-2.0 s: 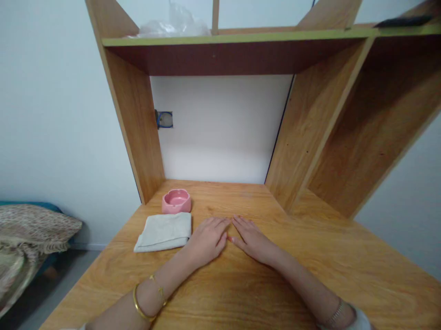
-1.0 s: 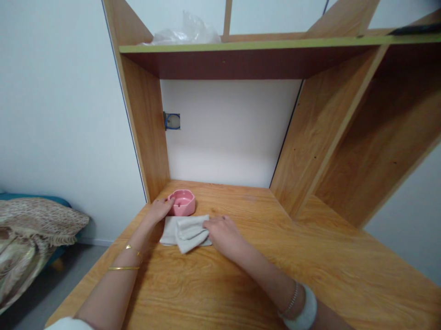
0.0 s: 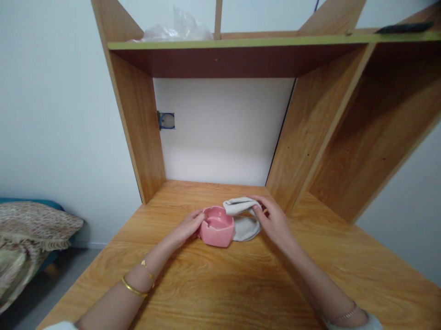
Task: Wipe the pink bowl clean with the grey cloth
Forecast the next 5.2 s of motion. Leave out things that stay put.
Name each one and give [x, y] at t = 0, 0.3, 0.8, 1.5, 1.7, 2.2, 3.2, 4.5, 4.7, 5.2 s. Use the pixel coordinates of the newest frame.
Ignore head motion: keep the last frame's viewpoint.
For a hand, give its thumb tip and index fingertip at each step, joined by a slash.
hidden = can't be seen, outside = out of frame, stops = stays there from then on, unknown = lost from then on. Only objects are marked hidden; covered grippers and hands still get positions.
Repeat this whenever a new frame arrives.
pink bowl: [203, 218] [217, 228] [219, 231] [230, 240] [229, 235] [229, 215] [229, 223] [228, 214] [227, 217] [219, 222]
grey cloth: [243, 217] [234, 224] [232, 225] [240, 217] [242, 217] [242, 236] [249, 242] [246, 239] [248, 238] [236, 222]
right hand: [254, 207]/[248, 201] [236, 218]/[232, 220] [232, 221]/[236, 207] [235, 220]/[237, 192] [236, 222]/[238, 197] [236, 213]/[242, 199] [237, 225]/[245, 196] [238, 218]/[245, 199] [241, 217]/[250, 195] [231, 222]/[241, 195]

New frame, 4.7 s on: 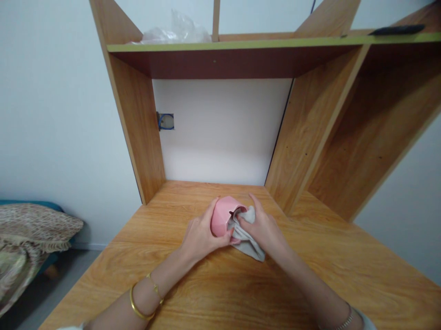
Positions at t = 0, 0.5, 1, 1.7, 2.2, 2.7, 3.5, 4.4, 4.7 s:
pink bowl: [226, 216] [218, 221] [226, 228] [232, 212] [226, 224] [221, 228] [224, 221] [215, 207] [232, 206]
grey cloth: [247, 237] [235, 221] [240, 219] [248, 228] [243, 235] [237, 239] [243, 234] [234, 264] [234, 264]
left hand: [232, 234]/[217, 200] [219, 224]/[210, 200] [224, 234]/[218, 204] [236, 233]/[212, 196] [225, 235]/[219, 202] [220, 233]/[219, 203] [227, 235]/[225, 202] [208, 206]/[202, 199] [224, 217]/[213, 198]
right hand: [240, 216]/[249, 194] [230, 222]/[240, 194] [235, 223]/[241, 195] [246, 212]/[249, 196] [238, 218]/[243, 192] [231, 224]/[234, 200] [239, 215]/[246, 192] [231, 211]/[235, 199] [248, 206]/[240, 202]

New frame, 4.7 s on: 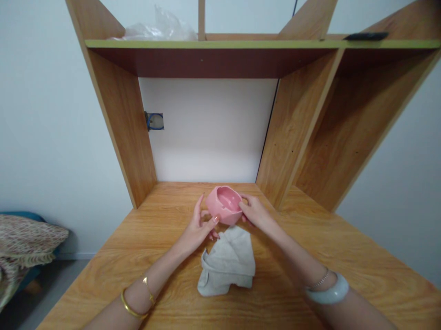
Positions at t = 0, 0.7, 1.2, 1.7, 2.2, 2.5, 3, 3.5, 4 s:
pink bowl: [225, 204] [255, 204] stops
grey cloth: [228, 262] [228, 262] [222, 252] [289, 260] [282, 260] [273, 257] [254, 257] [259, 248] [289, 230]
left hand: [217, 216]/[206, 198] [211, 231]/[212, 240] [211, 222]/[214, 233] [235, 263]/[243, 252] [241, 277]/[246, 268] [239, 275]/[246, 267] [221, 244]/[227, 243] [216, 250]/[237, 250] [208, 234]/[218, 227]
right hand: [241, 204]/[233, 200] [256, 201]/[255, 199] [227, 262]/[220, 260] [316, 257]/[320, 252] [321, 258]/[331, 256] [289, 237]/[296, 230] [255, 243]/[249, 238] [277, 261]/[259, 256] [253, 238]/[239, 227]

